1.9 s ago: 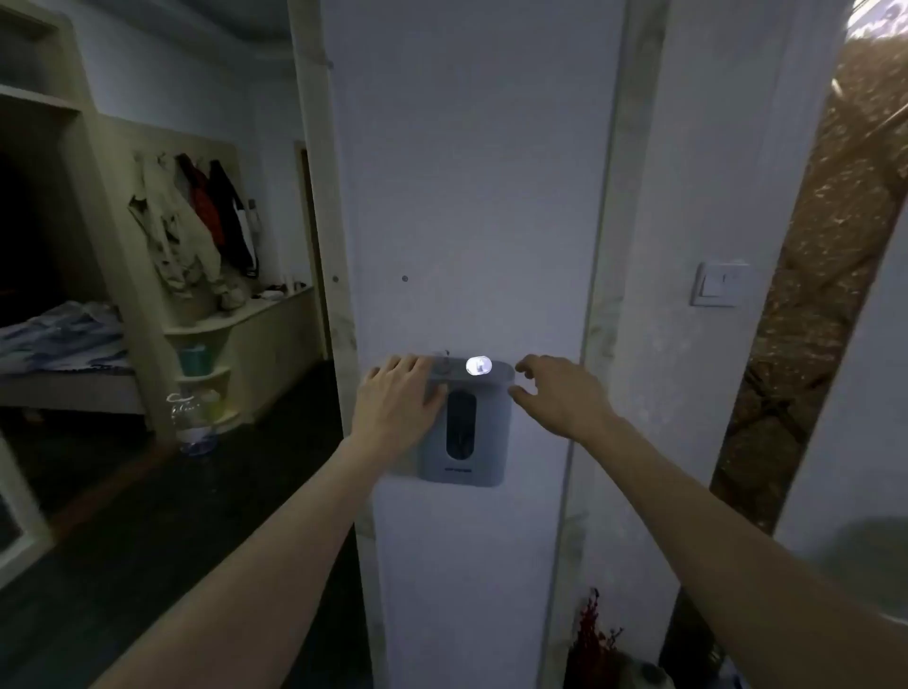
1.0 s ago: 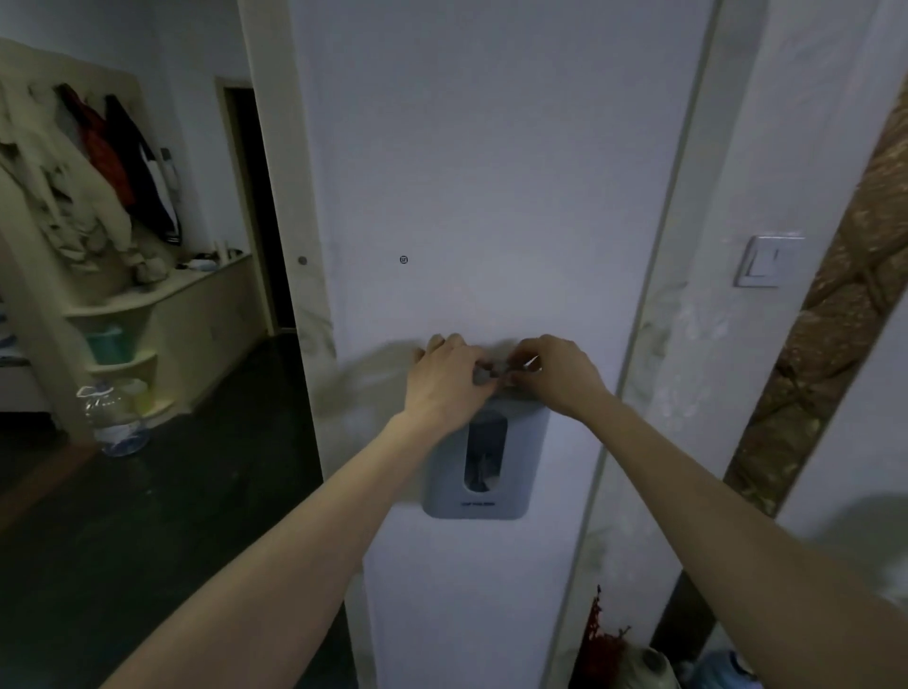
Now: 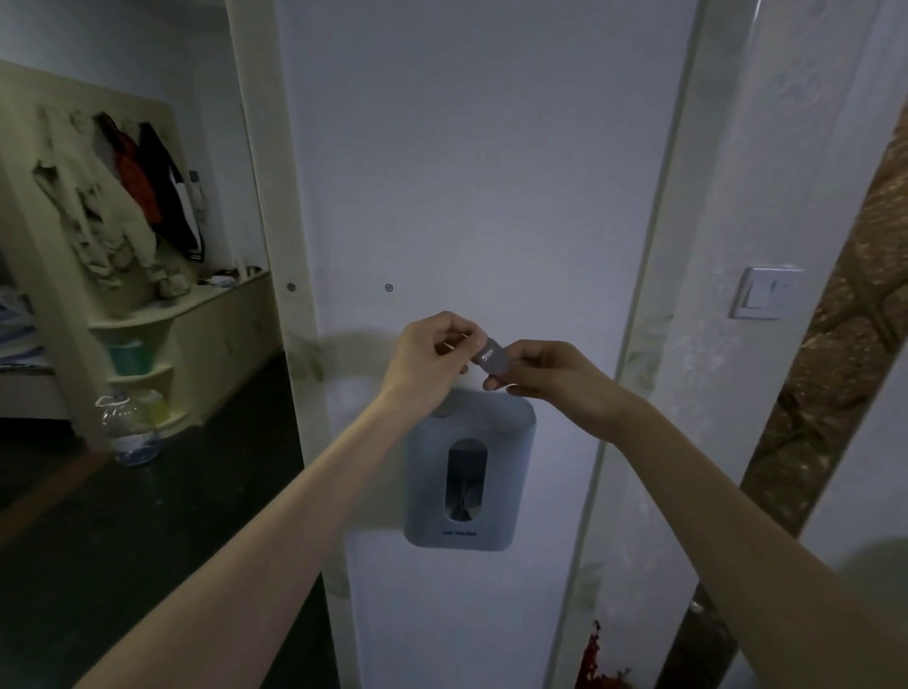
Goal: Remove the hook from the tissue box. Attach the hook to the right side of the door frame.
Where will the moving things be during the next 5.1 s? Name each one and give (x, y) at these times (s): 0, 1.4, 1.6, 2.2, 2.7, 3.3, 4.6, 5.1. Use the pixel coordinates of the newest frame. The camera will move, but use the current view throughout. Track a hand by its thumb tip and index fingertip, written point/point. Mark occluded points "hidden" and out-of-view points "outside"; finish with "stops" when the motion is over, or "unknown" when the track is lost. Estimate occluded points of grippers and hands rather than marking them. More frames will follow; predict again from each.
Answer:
oval metal adhesive hook: (491, 359) (509, 365) (512, 365) (513, 369) (509, 374) (534, 371) (525, 369) (532, 364)
left hand: (475, 339)/(478, 343) (519, 377)/(505, 344) (520, 377)/(504, 343) (521, 373)/(506, 358) (488, 354)/(491, 359) (474, 373)/(482, 376) (533, 358)/(523, 387) (530, 358)/(529, 358)
right hand: (502, 374)/(489, 372) (522, 383)/(510, 379) (524, 383)/(511, 378) (524, 384)/(511, 379) (522, 386)/(507, 379) (544, 391)/(533, 380) (542, 374)/(525, 375) (564, 359)/(558, 335)

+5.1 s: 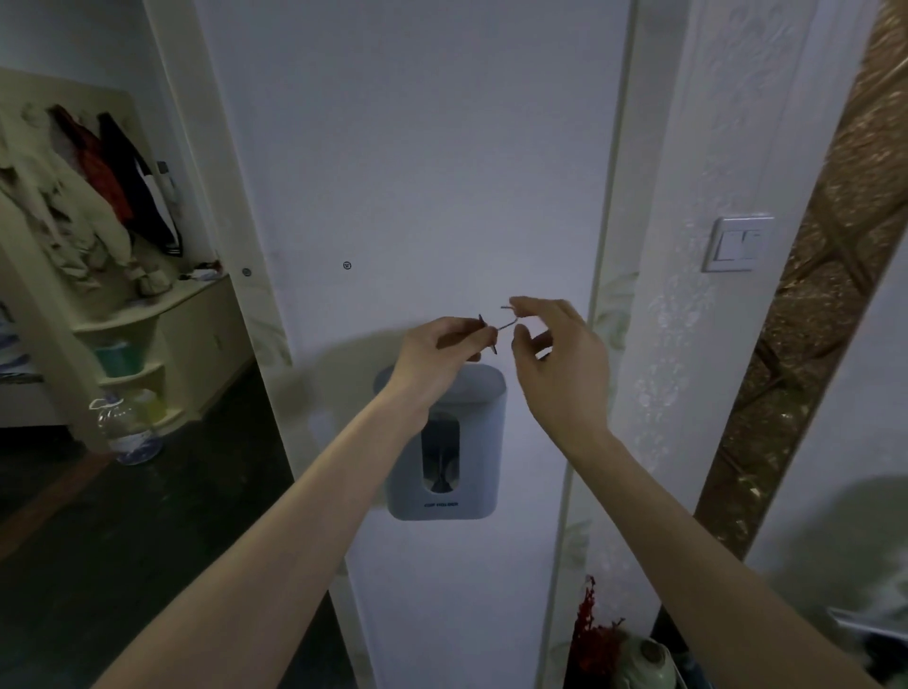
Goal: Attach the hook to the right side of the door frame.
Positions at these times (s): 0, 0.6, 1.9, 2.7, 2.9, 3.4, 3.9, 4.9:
oval metal adhesive hook: (491, 331) (540, 321) (624, 296) (617, 294) stops
left hand: (489, 326)/(490, 326) (535, 324)/(537, 314) (610, 293)/(606, 306) (603, 285)/(593, 299) (602, 286)/(589, 300) (602, 298)/(587, 305) (609, 305)/(589, 307) (604, 280)/(590, 310)
right hand: (523, 324)/(516, 300) (544, 350)/(544, 361) (630, 307)/(617, 316) (626, 305)/(614, 316) (628, 305)/(610, 315) (629, 314)/(609, 322) (623, 312)/(628, 337) (635, 282)/(631, 337)

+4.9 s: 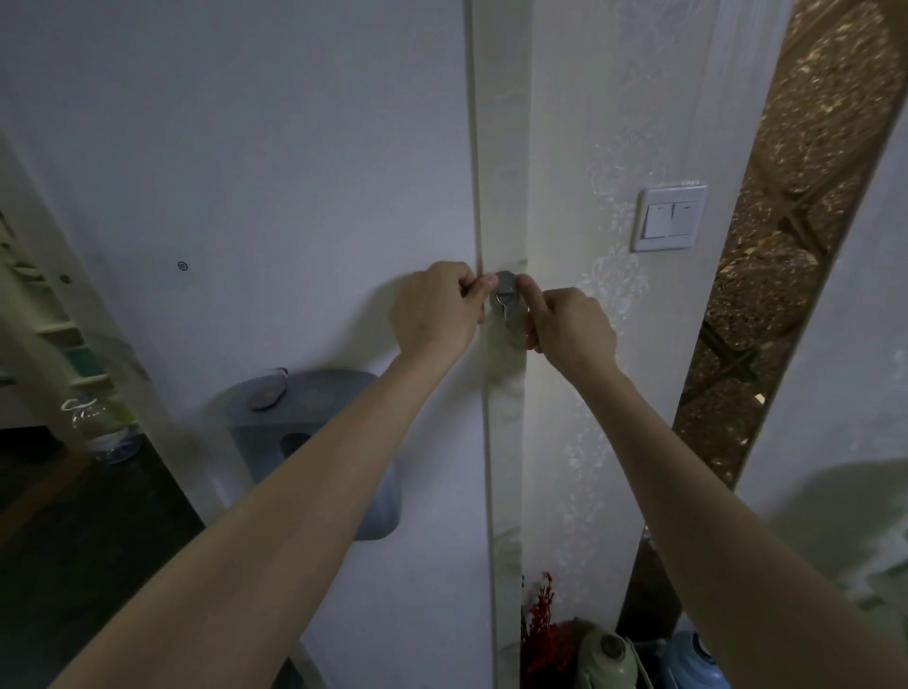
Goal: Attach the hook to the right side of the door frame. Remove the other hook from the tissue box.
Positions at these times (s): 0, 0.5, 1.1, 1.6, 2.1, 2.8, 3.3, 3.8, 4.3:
oval metal adhesive hook: (268, 395) (268, 395) (268, 395) (268, 395) (264, 394) (259, 393) (259, 366) (260, 340) (279, 339)
left hand: (487, 271)/(474, 307) (487, 288)/(474, 304) (488, 292)/(474, 304) (468, 309)/(459, 319) (315, 334)/(321, 320) (258, 397)/(255, 402) (227, 371)/(238, 363) (227, 345)/(236, 334) (249, 341)/(264, 331)
right hand: (524, 272)/(530, 335) (526, 290)/(538, 332) (523, 298)/(534, 331) (537, 297)/(535, 337) (343, 334)/(361, 350) (299, 379)/(294, 376) (286, 355)/(288, 362) (229, 357)/(241, 358) (271, 336)/(275, 348)

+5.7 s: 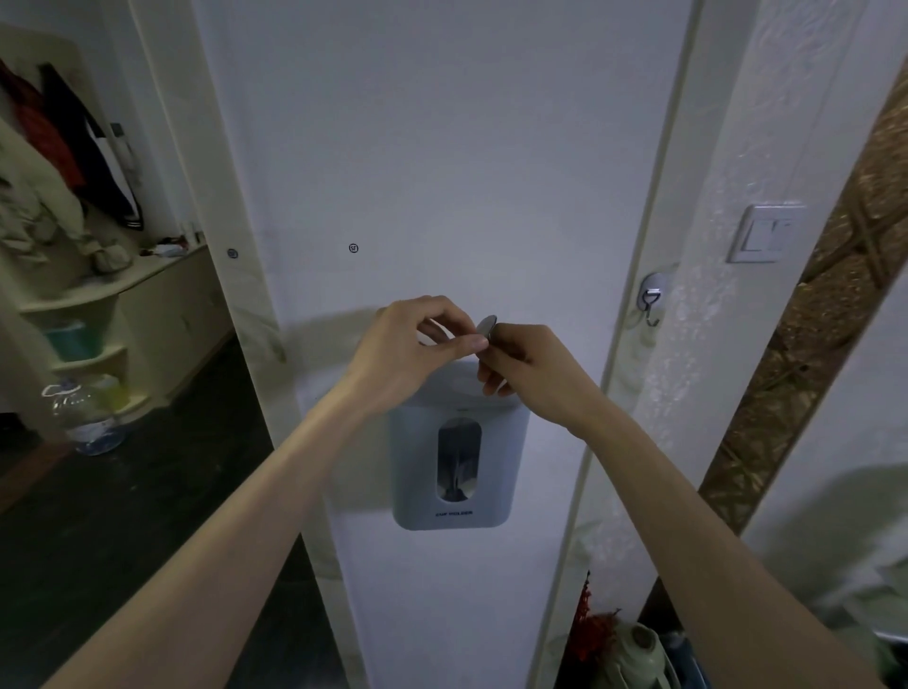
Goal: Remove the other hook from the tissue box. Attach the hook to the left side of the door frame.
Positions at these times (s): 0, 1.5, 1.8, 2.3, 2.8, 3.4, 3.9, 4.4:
oval metal adhesive hook: (487, 331) (499, 353) (495, 353) (466, 352) (394, 347) (348, 341) (292, 309) (252, 294)
left hand: (484, 341)/(472, 340) (429, 361)/(432, 364) (428, 360)/(432, 364) (456, 329)/(452, 356) (391, 339)/(402, 336) (330, 330)/(355, 321) (275, 298)/(296, 310) (235, 284)/(229, 297)
right hand: (486, 345)/(477, 366) (504, 368)/(492, 377) (497, 370)/(488, 377) (470, 359)/(453, 379) (395, 350)/(397, 355) (346, 327)/(328, 350) (289, 321)/(277, 332) (244, 305)/(238, 314)

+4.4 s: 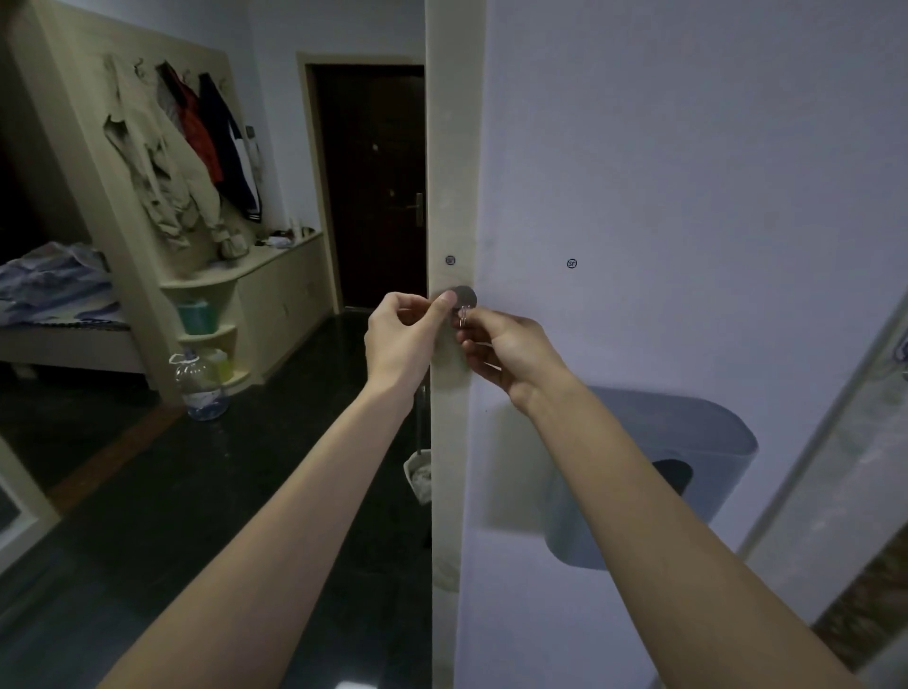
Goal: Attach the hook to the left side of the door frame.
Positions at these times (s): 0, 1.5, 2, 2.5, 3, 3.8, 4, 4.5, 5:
left hand: (447, 292)/(430, 303) (438, 300)/(424, 309) (436, 315)/(421, 315) (440, 310)/(427, 314) (441, 281)/(427, 310) (437, 321)/(424, 331) (440, 321)/(428, 330) (440, 322)/(433, 333) (761, 309)/(803, 391)
right hand: (456, 314)/(450, 322) (470, 294)/(463, 335) (473, 307)/(468, 326) (468, 316)/(470, 324) (469, 279)/(479, 328) (474, 311)/(472, 318) (470, 313)/(469, 323) (491, 316)/(499, 359) outside/(837, 417)

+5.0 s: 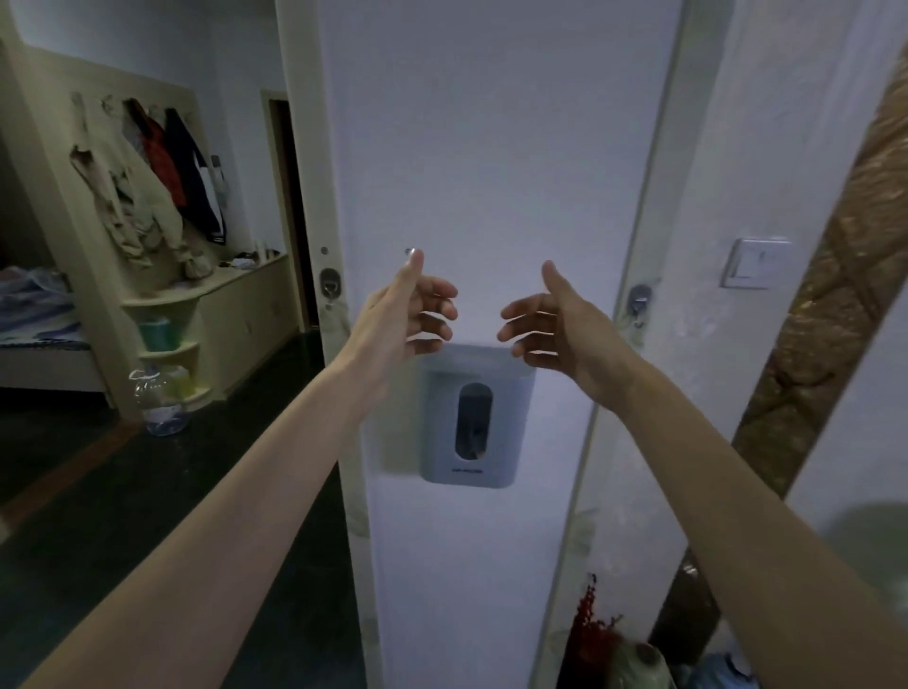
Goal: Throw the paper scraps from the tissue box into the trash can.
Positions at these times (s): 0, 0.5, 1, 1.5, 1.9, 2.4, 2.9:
small backing paper scraps: hidden hidden hidden hidden (477, 371) (485, 542) outside
left hand: (419, 253)/(456, 299) (427, 115)/(509, 221) (470, 380)/(465, 352) (459, 379)/(463, 381) (469, 370)/(471, 369) (477, 532)/(481, 536) outside
right hand: (544, 266)/(503, 322) (676, 111)/(593, 227) (502, 341)/(497, 339) (505, 375)/(497, 378) (504, 372)/(496, 372) (491, 545)/(491, 543) outside

